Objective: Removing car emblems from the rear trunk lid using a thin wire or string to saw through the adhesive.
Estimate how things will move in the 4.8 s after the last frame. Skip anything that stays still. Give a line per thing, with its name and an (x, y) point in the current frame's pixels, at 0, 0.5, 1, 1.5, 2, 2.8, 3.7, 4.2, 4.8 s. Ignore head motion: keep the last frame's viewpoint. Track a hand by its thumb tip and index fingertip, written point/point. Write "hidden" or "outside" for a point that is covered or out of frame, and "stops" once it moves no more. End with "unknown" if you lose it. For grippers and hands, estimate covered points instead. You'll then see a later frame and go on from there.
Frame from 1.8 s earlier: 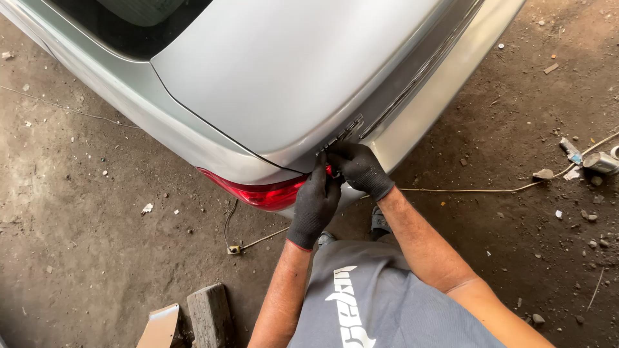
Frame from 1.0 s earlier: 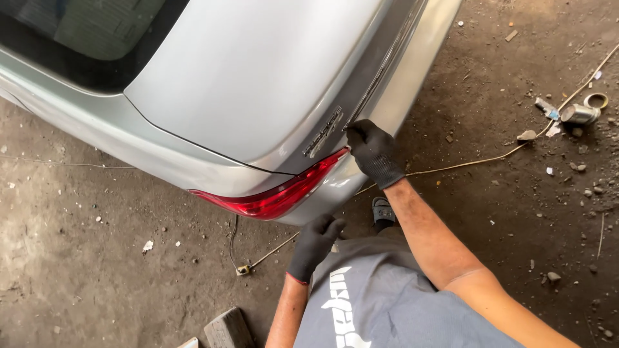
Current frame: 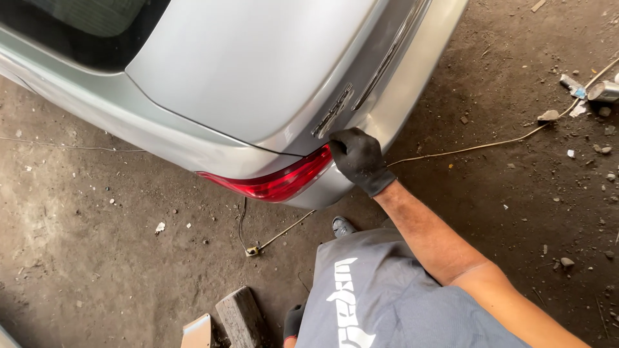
left hand: (305, 301)/(303, 306) (285, 296)/(288, 297) (287, 297)/(287, 296) (294, 297)/(297, 296) (291, 293)/(293, 294) (287, 290)/(286, 298) (289, 289)/(290, 293) (292, 297)/(291, 299) (299, 306)/(293, 308)
right hand: (333, 142)/(332, 137) (315, 137)/(320, 139) (321, 139)/(325, 139) (303, 148)/(309, 147) (318, 129)/(331, 134) (304, 135)/(318, 134) (317, 134)/(327, 139) (314, 136)/(321, 138) (322, 135)/(326, 129)

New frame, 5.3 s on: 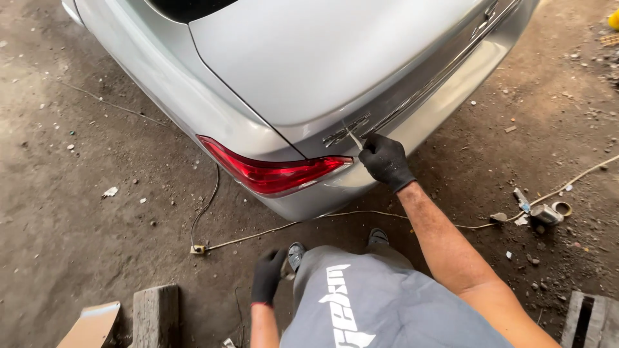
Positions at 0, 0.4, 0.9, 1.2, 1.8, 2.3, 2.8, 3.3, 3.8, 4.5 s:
long strip of white masking tape: (355, 139) (368, 137) (368, 142) (358, 165) (298, 249) (291, 238) (370, 271) (421, 297) hidden hidden
left hand: (283, 253)/(286, 253) (374, 143)/(376, 147) (373, 150)/(372, 156) (364, 177)/(364, 177) (293, 261)/(291, 262) (291, 258)/(291, 246) (318, 247)/(317, 242) (418, 294)/(418, 288) (280, 332)/(277, 329) (310, 333)/(305, 330)
right hand: (364, 150)/(365, 148) (383, 151)/(381, 150) (383, 159)/(376, 161) (373, 170)/(367, 175) (343, 194)/(332, 189) (296, 253)/(300, 250) (373, 287)/(373, 291) (446, 297)/(435, 296) (438, 259)/(429, 252) (386, 162)/(379, 160)

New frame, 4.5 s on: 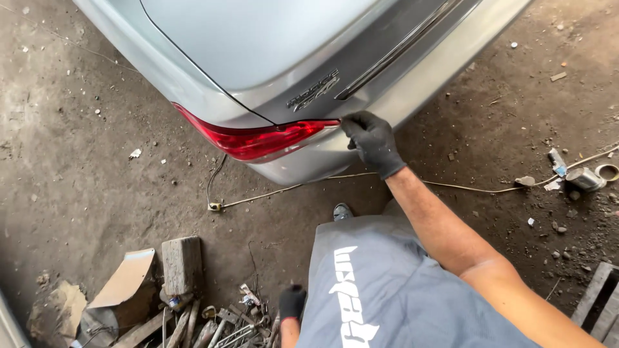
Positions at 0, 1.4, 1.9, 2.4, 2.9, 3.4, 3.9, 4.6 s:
left hand: (305, 286)/(302, 283) (328, 120)/(321, 88) (332, 117)/(324, 80) (330, 111)/(327, 77) (331, 121)/(322, 90) (327, 142)/(316, 114) (339, 167)/(331, 163) (329, 162)/(336, 155)
right hand: (346, 122)/(342, 120) (334, 90)/(331, 91) (333, 92)/(332, 91) (331, 95)/(329, 95) (331, 103)/(328, 96) (327, 123)/(319, 113) (343, 172)/(337, 167) (337, 115)/(330, 110)

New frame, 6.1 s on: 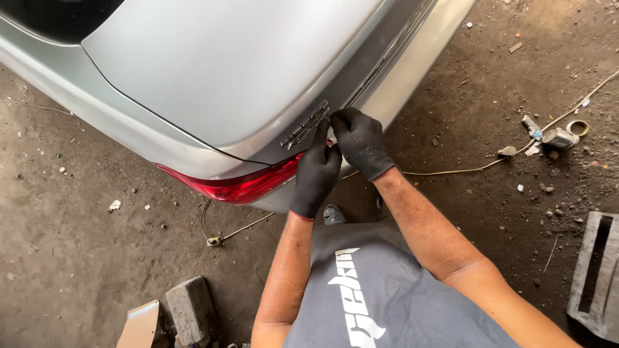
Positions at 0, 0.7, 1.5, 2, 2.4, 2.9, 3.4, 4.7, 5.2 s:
thin sliver of tape: hidden hidden hidden hidden hidden hidden hidden (328, 157) (328, 172)
left hand: (336, 149)/(325, 117) (334, 150)/(326, 117) (335, 156)/(325, 125) (334, 172)/(324, 145) (334, 170)/(325, 145) (333, 168)/(325, 140) (335, 173)/(328, 147) (325, 161)/(329, 159) (317, 171)/(320, 170)
right hand: (337, 117)/(334, 115) (335, 116)/(333, 114) (338, 115)/(334, 112) (339, 114)/(336, 109) (338, 118)/(333, 115) (334, 117)/(333, 113) (335, 117)/(338, 114) (334, 164)/(331, 158) (339, 120)/(342, 120)

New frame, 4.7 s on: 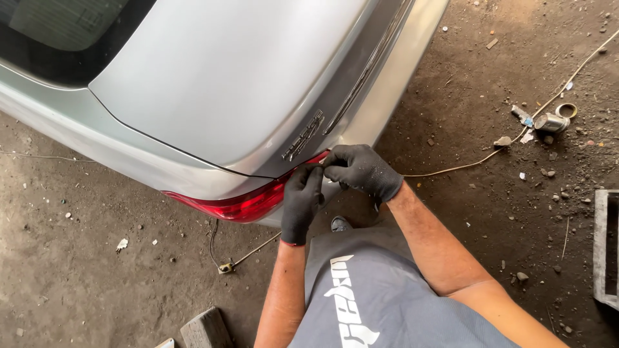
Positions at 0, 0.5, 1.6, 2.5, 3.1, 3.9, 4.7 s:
thin sliver of tape: (321, 166) (323, 181) (332, 191) (339, 193) hidden hidden hidden
left hand: (319, 170)/(323, 168) (313, 181)/(315, 180) (323, 192)/(326, 191) (330, 194)/(332, 192) (328, 153)/(333, 152) (343, 134)/(331, 124) (339, 137)/(329, 127)
right hand: (328, 172)/(323, 167) (327, 130)/(329, 129) (327, 118)/(330, 124) (334, 115)/(334, 116) (341, 151)/(336, 145) (337, 117)/(334, 112) (337, 118)/(335, 116)

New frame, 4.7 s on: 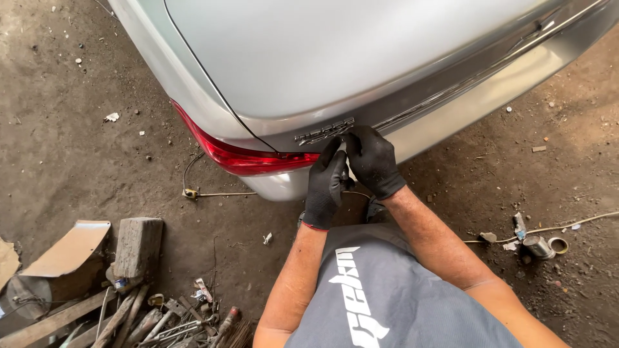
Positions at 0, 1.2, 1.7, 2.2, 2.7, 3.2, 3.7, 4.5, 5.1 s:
right hand: (349, 136)/(349, 132) (344, 141)/(343, 134) (344, 143)/(343, 137) (343, 146)/(342, 139) (343, 148)/(341, 139) (339, 147)/(339, 140) (339, 142)/(340, 138) (346, 141)/(347, 134) (343, 152)/(336, 141)

